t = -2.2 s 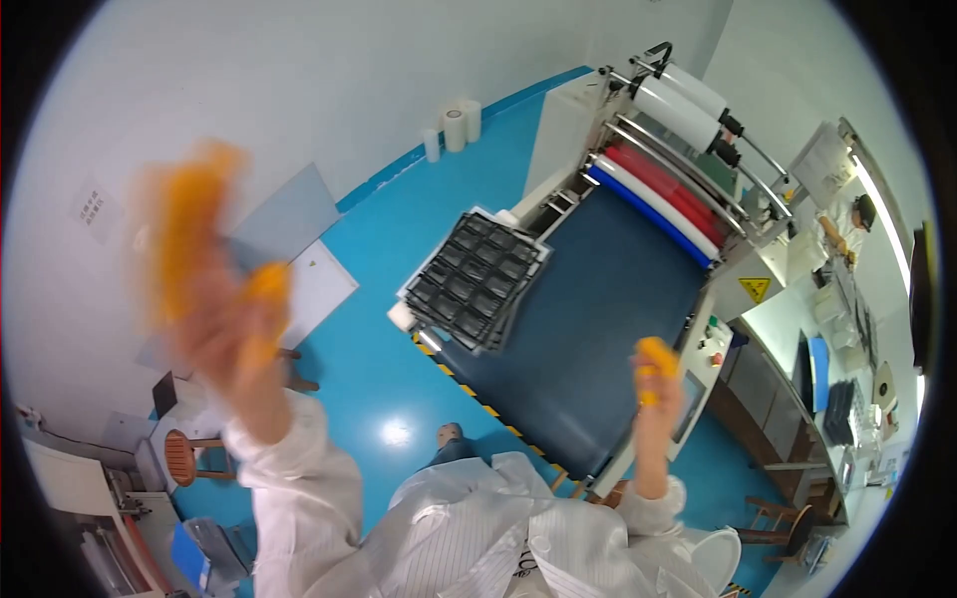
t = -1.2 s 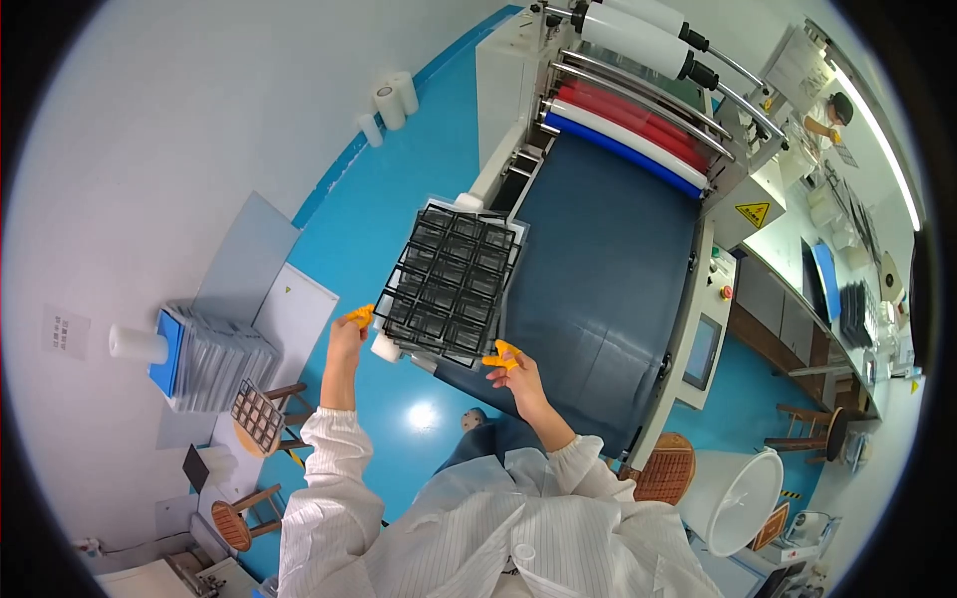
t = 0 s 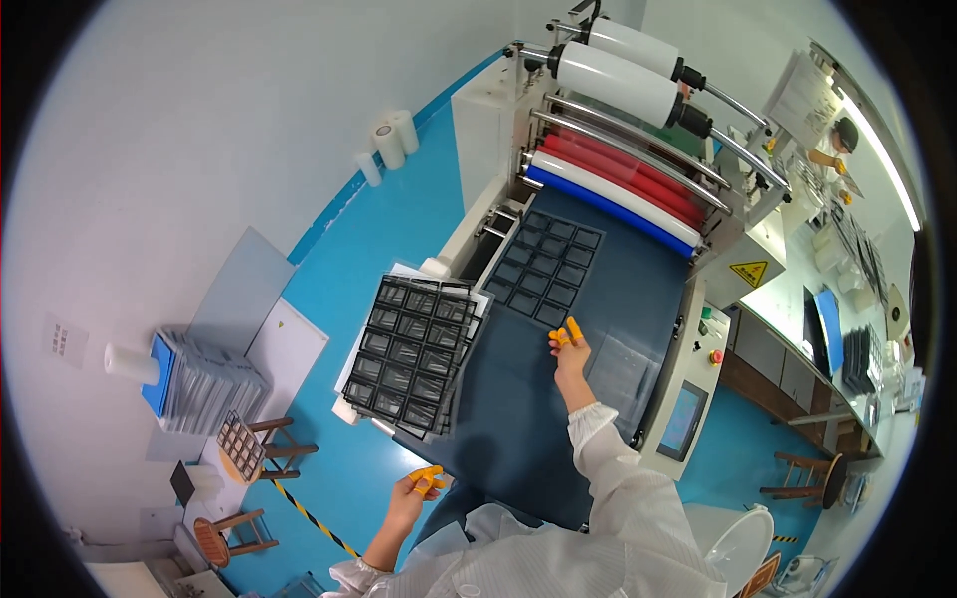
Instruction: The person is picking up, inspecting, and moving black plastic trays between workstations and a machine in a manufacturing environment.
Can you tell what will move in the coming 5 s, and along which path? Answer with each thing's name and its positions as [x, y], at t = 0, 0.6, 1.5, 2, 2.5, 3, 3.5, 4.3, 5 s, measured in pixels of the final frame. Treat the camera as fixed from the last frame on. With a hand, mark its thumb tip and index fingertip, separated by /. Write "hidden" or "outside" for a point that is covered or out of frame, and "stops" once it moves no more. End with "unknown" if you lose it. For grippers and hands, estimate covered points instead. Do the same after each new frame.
black plastic grid tray: [544, 265] [556, 232] [568, 214] [568, 214] [568, 214] [568, 214] hidden hidden hidden
black plastic grid tray: [410, 350] [410, 350] [397, 362] [396, 367] [504, 309] [539, 295] [540, 264] [562, 233] [567, 214]
black plastic grid tray: hidden hidden hidden hidden [389, 368] [404, 356] [404, 353] [395, 362] [412, 335]
left hand: [425, 476]/[434, 473] [425, 463]/[435, 454] [418, 457]/[429, 444] [418, 458]/[428, 444] [409, 460]/[417, 447] [408, 456]/[416, 444] [411, 452]/[417, 446] [416, 449]/[419, 443] [449, 442]/[451, 435]
right hand: [561, 331]/[566, 320] [582, 277]/[588, 281] [508, 367]/[501, 362] [429, 437]/[428, 432] [551, 383]/[546, 376] [572, 359]/[570, 354] [559, 328]/[567, 326] [576, 285]/[582, 276] [467, 414]/[462, 408]

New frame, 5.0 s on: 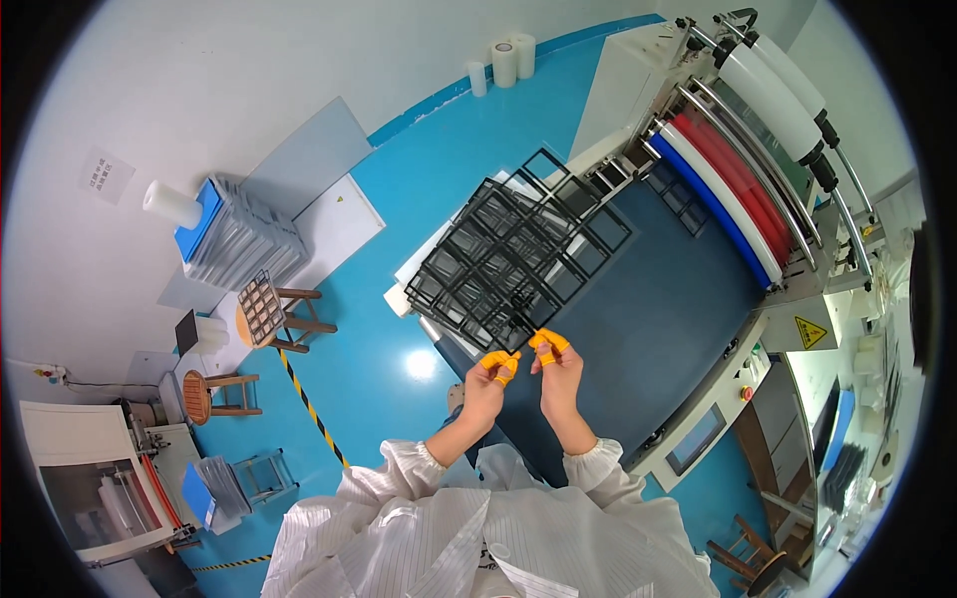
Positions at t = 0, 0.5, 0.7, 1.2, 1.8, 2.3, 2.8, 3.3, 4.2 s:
black plastic grid tray: [544, 236] [663, 275] [680, 285] [636, 253] [639, 234] [653, 218] [669, 208] [674, 203] hidden
black plastic grid tray: [486, 265] [491, 264] [491, 264] [491, 264] [491, 264] [488, 267] [493, 268] [490, 266] [629, 243]
left hand: [509, 365]/[514, 358] [397, 321]/[400, 311] [397, 301]/[400, 292] [401, 302]/[403, 293] [430, 366]/[438, 356] [464, 367]/[477, 358] [466, 369]/[480, 359] [465, 365]/[478, 356] [488, 359]/[503, 350]
right hand: [543, 341]/[537, 334] [680, 355]/[678, 347] [686, 357]/[685, 351] [641, 311]/[638, 307] [647, 291]/[653, 292] [663, 264]/[670, 264] [679, 246]/[685, 246] [534, 327]/[531, 333] [625, 325]/[616, 322]

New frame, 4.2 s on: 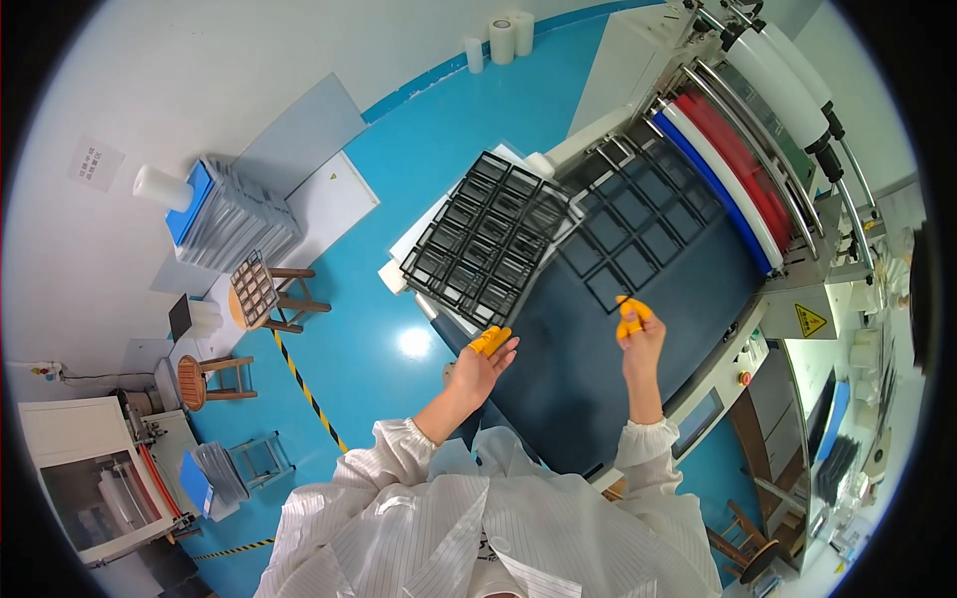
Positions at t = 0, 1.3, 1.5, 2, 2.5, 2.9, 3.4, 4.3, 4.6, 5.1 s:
black plastic grid tray: [632, 221] [648, 210] [651, 201] [668, 188] [689, 179] [689, 179] [689, 179] [689, 179] hidden hidden
black plastic grid tray: [484, 241] [501, 234] [498, 235] [494, 237] [493, 237] [500, 231] [685, 238] [635, 222] [639, 215] [657, 195]
left hand: [485, 339]/[501, 330] [485, 331]/[502, 324] [486, 331]/[502, 323] [500, 329]/[510, 320] [499, 328]/[511, 321] [489, 323]/[502, 315] [375, 281]/[385, 267] stops
right hand: [628, 306]/[618, 303] [649, 267]/[648, 270] [657, 251]/[659, 261] [672, 232]/[676, 236] [604, 253]/[597, 250] [546, 288]/[538, 288] [682, 302]/[676, 299] [643, 277]/[644, 279] [647, 270]/[648, 272] [669, 249]/[664, 244]

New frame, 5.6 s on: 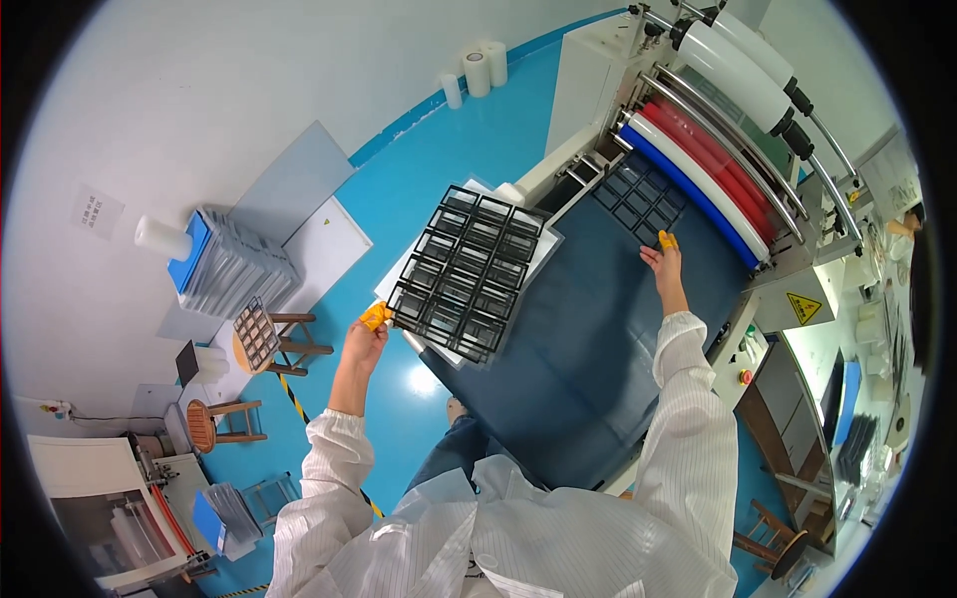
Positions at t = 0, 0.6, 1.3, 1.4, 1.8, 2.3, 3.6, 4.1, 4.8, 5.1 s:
black plastic grid tray: [467, 269] [486, 245] [650, 258] [633, 257] [605, 251] [605, 240] [639, 194] [642, 185] stops
left hand: [376, 315]/[382, 307] [397, 314]/[401, 303] [381, 329]/[386, 321] [384, 329]/[389, 322] [381, 333]/[383, 326] [395, 367]/[403, 360] [465, 375]/[483, 369] [470, 379]/[485, 370] [459, 380]/[475, 373] [464, 383]/[478, 377]
right hand: [663, 237]/[661, 232] [549, 325]/[541, 324] [659, 326]/[654, 323] [651, 321]/[647, 318] [618, 310]/[613, 308] [621, 302]/[620, 298] [659, 237]/[653, 231] [553, 302]/[545, 300] [500, 356]/[498, 358] [504, 348]/[499, 346]

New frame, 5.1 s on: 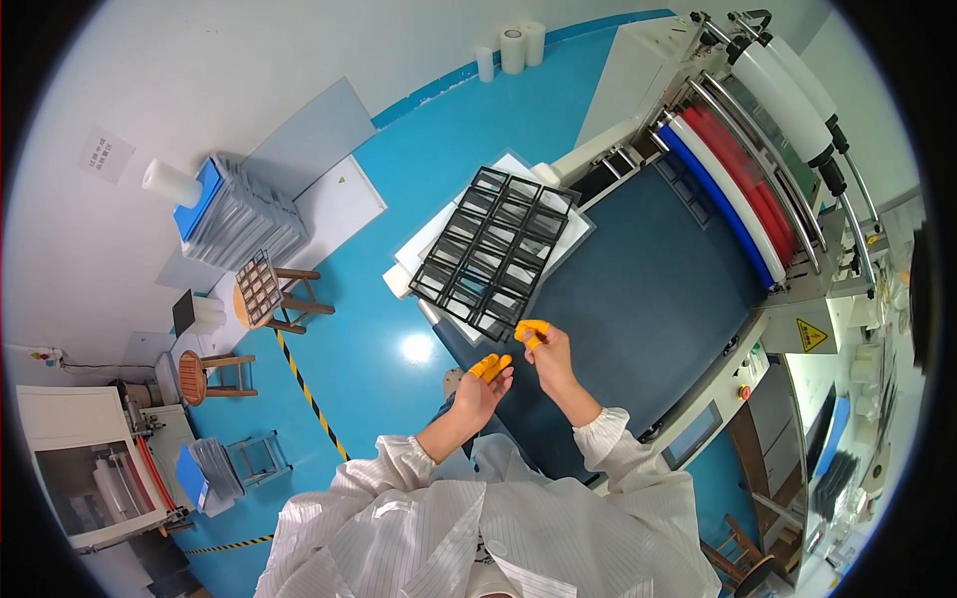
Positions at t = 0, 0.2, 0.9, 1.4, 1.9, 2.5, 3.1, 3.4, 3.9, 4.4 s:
black plastic grid tray: [496, 250] [538, 235] [640, 239] [657, 211] [675, 202] [686, 187] [686, 187] [686, 187] [686, 187] hidden
black plastic grid tray: hidden [489, 255] [489, 255] [489, 255] [489, 255] [493, 253] [655, 259] [644, 266] [634, 239] [640, 225]
right hand: [528, 330]/[523, 327] [584, 324]/[576, 322] [643, 311]/[638, 308] [659, 274]/[660, 273] [672, 259]/[671, 250] [524, 318]/[519, 321] [658, 330]/[651, 328] [653, 328]/[647, 328] [639, 296]/[640, 297] [650, 288]/[651, 283]

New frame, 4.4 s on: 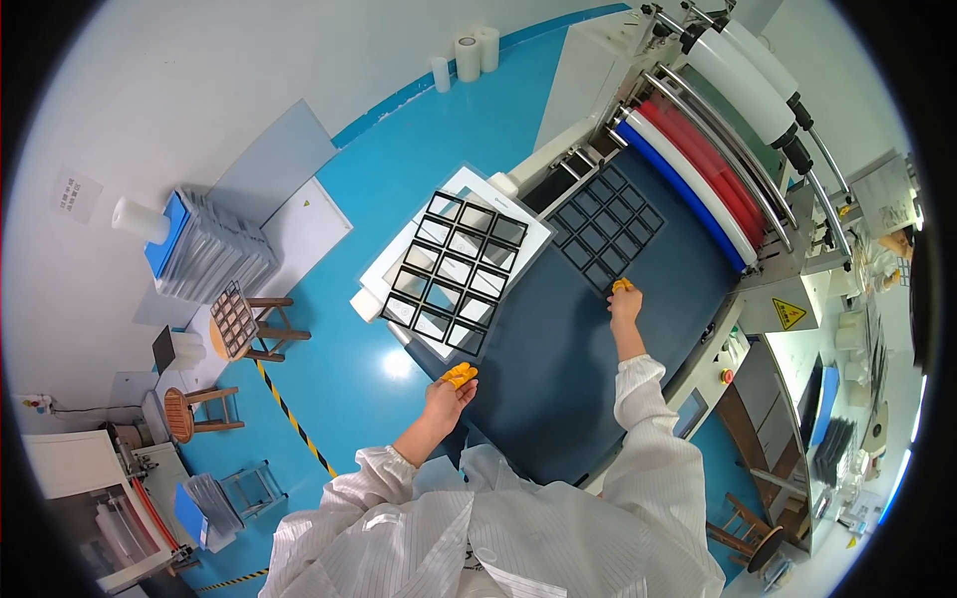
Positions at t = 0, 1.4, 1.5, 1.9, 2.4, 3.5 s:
black plastic grid tray: [606, 226] [641, 188] [641, 188] [641, 188] [641, 188] hidden
black plastic grid tray: [455, 271] [454, 273] [452, 273] [503, 266] [614, 273] [601, 226]
left hand: [458, 379]/[466, 368] [442, 376]/[445, 365] [442, 376]/[444, 364] [442, 376]/[446, 366] [439, 372]/[448, 363] [422, 383]/[429, 373]
right hand: [622, 288]/[622, 282] [489, 350]/[486, 348] [485, 352]/[484, 348] [549, 347]/[544, 342] [632, 347]/[627, 340] [608, 291]/[611, 290]

